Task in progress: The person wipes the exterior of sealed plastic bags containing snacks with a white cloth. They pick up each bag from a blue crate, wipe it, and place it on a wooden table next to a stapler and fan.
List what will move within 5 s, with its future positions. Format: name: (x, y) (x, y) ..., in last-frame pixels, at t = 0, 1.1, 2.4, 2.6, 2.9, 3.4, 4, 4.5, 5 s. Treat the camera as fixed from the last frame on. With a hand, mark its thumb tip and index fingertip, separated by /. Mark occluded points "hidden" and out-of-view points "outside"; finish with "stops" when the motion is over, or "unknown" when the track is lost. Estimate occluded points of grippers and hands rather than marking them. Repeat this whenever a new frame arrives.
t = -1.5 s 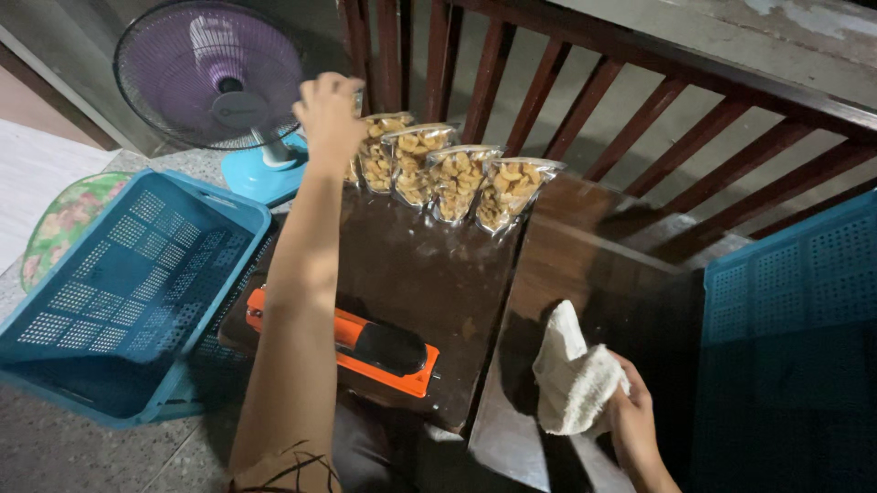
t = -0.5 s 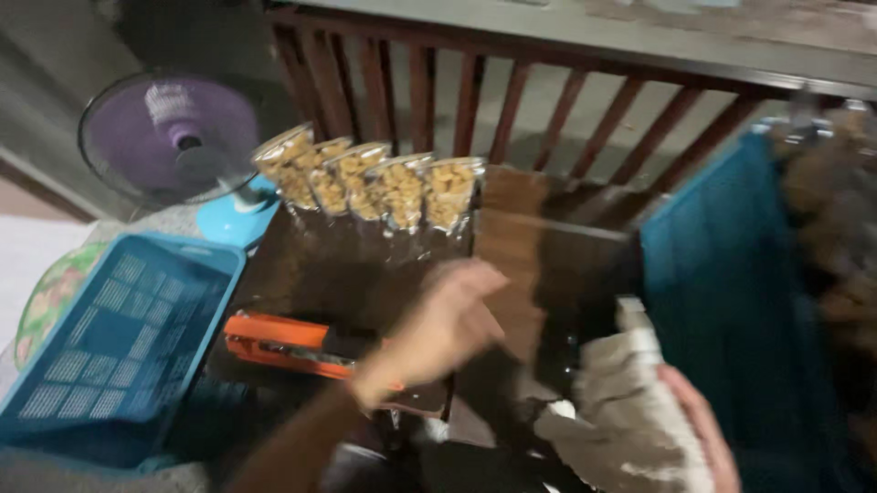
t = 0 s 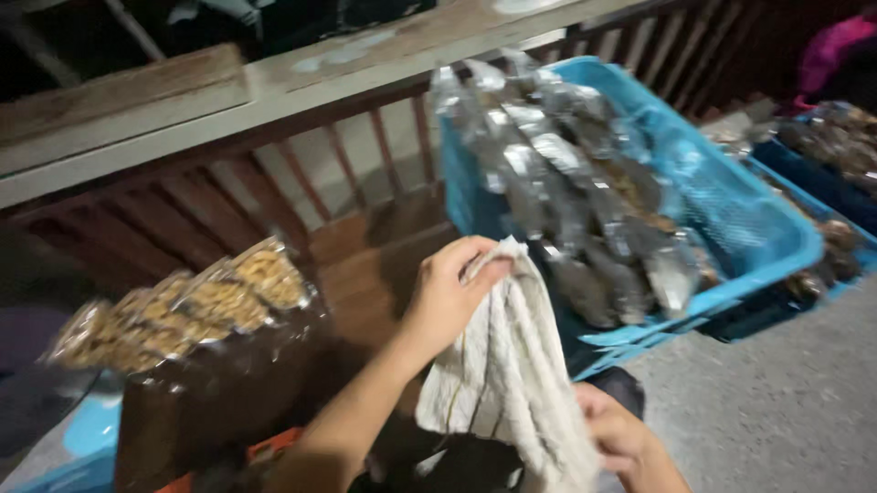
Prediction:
white cloth: (507, 363) (702, 247) (531, 361) (473, 369) (428, 404) (492, 359) (499, 396) (457, 428) (452, 408)
clear bag of yellow snacks: hidden (641, 220) (465, 419) (458, 424) (449, 430) (461, 440) (462, 440) (448, 472) (469, 466)
left hand: (513, 268)/(506, 258) (660, 210)/(664, 157) (439, 386)/(436, 375) (443, 383)/(436, 370) (438, 386)/(428, 370) (442, 396)/(440, 401) (450, 403)/(445, 399) (446, 413)/(436, 405) (433, 397)/(462, 394)
right hand: (597, 376)/(581, 321) (732, 251)/(737, 211) (548, 385)/(538, 359) (489, 429)/(460, 417) (463, 446)/(456, 414) (523, 343)/(521, 344) (524, 403)/(502, 393) (463, 448)/(452, 411) (463, 420)/(446, 404)

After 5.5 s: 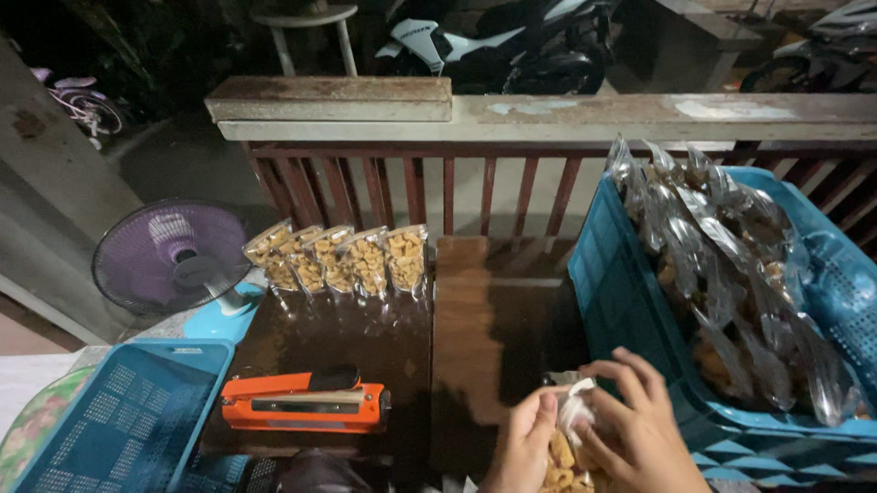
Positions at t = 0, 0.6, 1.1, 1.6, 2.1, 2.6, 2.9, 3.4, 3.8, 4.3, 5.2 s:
white cloth: (578, 408) (574, 390) (575, 367) (583, 414) (556, 379) (572, 447) (571, 396) (571, 379) (543, 344) (576, 356) (559, 440)
clear bag of yellow snacks: (567, 459) (575, 461) (548, 444) (519, 401) (510, 410) (503, 424) (523, 404) (540, 343) (513, 361) (540, 359) (520, 322)
left hand: (552, 394)/(579, 395) (555, 375)/(572, 374) (529, 342)/(551, 341) (511, 337)/(521, 333) (510, 346)/(523, 332) (498, 334)/(504, 330) (504, 304)/(502, 314) (541, 369)/(506, 335) (538, 387)/(539, 360) (565, 385)/(519, 335) (477, 311)/(489, 295)
right hand: (581, 426)/(580, 401) (574, 416)/(566, 385) (565, 385)/(558, 358) (596, 370)/(596, 355) (555, 370)/(542, 337) (574, 378)/(578, 362) (575, 374)/(551, 361) (597, 386)/(550, 359) (545, 363)/(559, 318) (582, 353)/(565, 335) (564, 415)/(562, 400)

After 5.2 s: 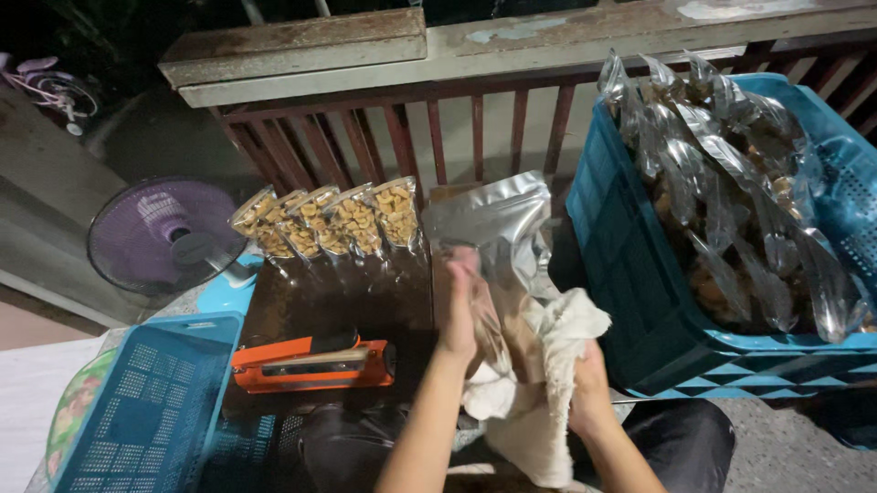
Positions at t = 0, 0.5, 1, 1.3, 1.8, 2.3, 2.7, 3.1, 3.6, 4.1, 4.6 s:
white cloth: (555, 377) (511, 341) (499, 330) (476, 344) (429, 343) (417, 313) (380, 301) (369, 301) (375, 264) (625, 269) (815, 335)
clear bag of yellow snacks: (496, 267) (474, 272) (470, 271) (439, 271) (372, 256) (321, 268) (277, 262) (263, 250) stops
left hand: (458, 260)/(472, 242) (428, 309)/(480, 276) (457, 323)/(477, 285) (391, 290)/(445, 260) (345, 272)/(367, 246) (304, 266)/(304, 253) (259, 263)/(257, 252) (244, 250)/(230, 245) (367, 258)/(375, 249) (584, 207)/(579, 177) (738, 160)/(765, 140)
right hand: (559, 353)/(557, 339) (477, 380)/(481, 330) (462, 322)/(477, 271) (454, 350)/(462, 302) (469, 300)/(468, 295) (338, 282)/(344, 274) (291, 264)/(288, 247) (292, 267)/(291, 251) (380, 254)/(372, 233) (671, 340)/(659, 332) outside

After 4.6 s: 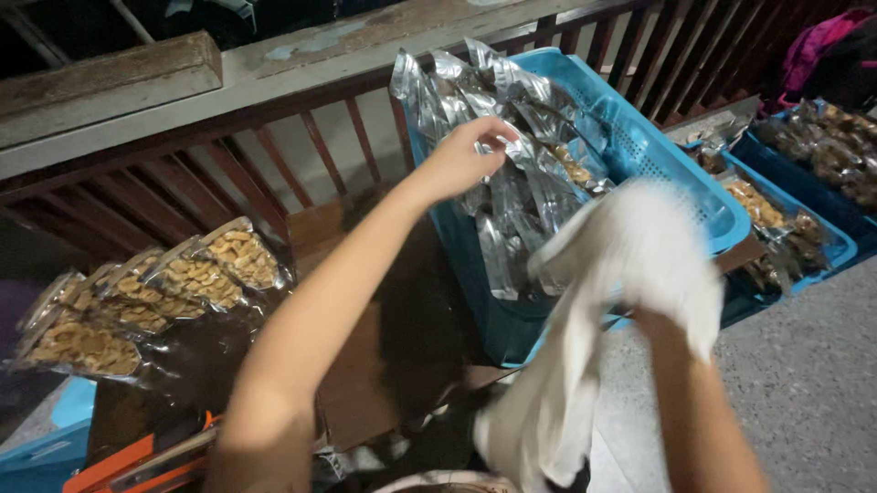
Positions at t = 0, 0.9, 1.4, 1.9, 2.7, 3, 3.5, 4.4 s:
white cloth: (610, 301) (598, 221) (483, 378) (427, 383) (355, 381) (359, 395) (357, 379) (415, 350)
clear bag of yellow snacks: hidden (585, 48) (362, 409) (361, 471) outside outside outside (319, 442)
left hand: (500, 164)/(517, 142) (373, 201)/(381, 179) (334, 337)/(352, 332) (310, 385)/(319, 371) (353, 393)/(346, 370) (348, 390)/(353, 371) (330, 384)/(348, 388) (313, 375)/(315, 372)
right hand: (644, 225)/(650, 219) (666, 77)/(669, 75) (462, 326)/(454, 320) (428, 382)/(417, 371) (388, 407)/(375, 386) (364, 405)/(360, 377) (370, 396)/(353, 375) (422, 319)/(416, 322)

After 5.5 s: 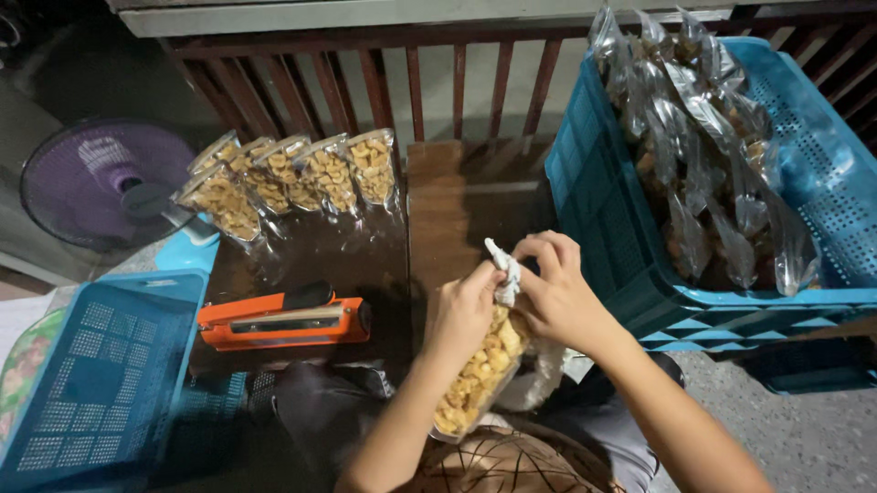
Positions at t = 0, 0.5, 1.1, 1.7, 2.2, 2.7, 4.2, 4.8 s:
white cloth: (521, 308) (562, 269) (539, 275) (504, 235) (512, 252) (509, 318) (479, 254) (485, 322)
clear bag of yellow snacks: (482, 367) (493, 330) (497, 288) (492, 291) (481, 259) (454, 256) (472, 218) (443, 236)
left hand: (499, 273)/(500, 269) (481, 244)/(480, 246) (506, 258)/(475, 236) (468, 310)/(509, 275) (498, 302)/(504, 264) (425, 259)/(435, 241) (461, 281)/(475, 244) (412, 237)/(415, 229)
right hand: (520, 300)/(508, 267) (559, 277)/(557, 260) (536, 303)/(521, 278) (493, 262)/(505, 210) (488, 287)/(520, 229) (510, 328)/(510, 292) (479, 273)/(513, 217) (462, 256)/(456, 243)

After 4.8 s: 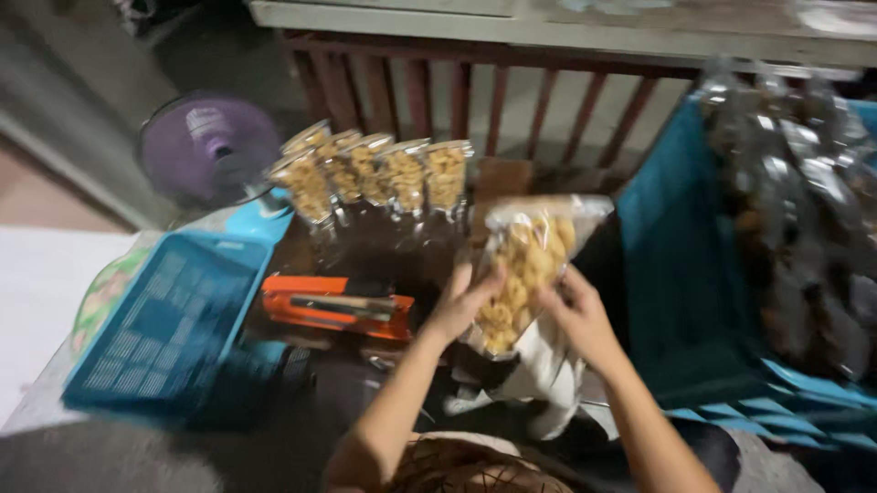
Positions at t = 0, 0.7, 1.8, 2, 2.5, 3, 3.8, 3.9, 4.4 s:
white cloth: (551, 363) (474, 318) (608, 279) (816, 383) outside outside (627, 466) (633, 454) (676, 409)
clear bag of yellow snacks: (528, 267) (335, 202) (338, 195) stops
clear bag of yellow snacks: hidden hidden hidden hidden outside outside (555, 437) (551, 439) (557, 457)
left hand: (497, 262)/(500, 254) (340, 202)/(315, 192) (601, 164)/(605, 172) (711, 197)/(714, 180) (636, 255)/(635, 215) (613, 248)/(617, 218) (591, 339)/(587, 348) (584, 341)/(581, 346) (596, 361)/(587, 351)
right hand: (540, 291)/(536, 276) (423, 255)/(417, 250) (662, 379)/(652, 332) (842, 365)/(851, 329) outside outside (648, 401)/(644, 385) (651, 400)/(646, 382) (638, 420)/(632, 396)

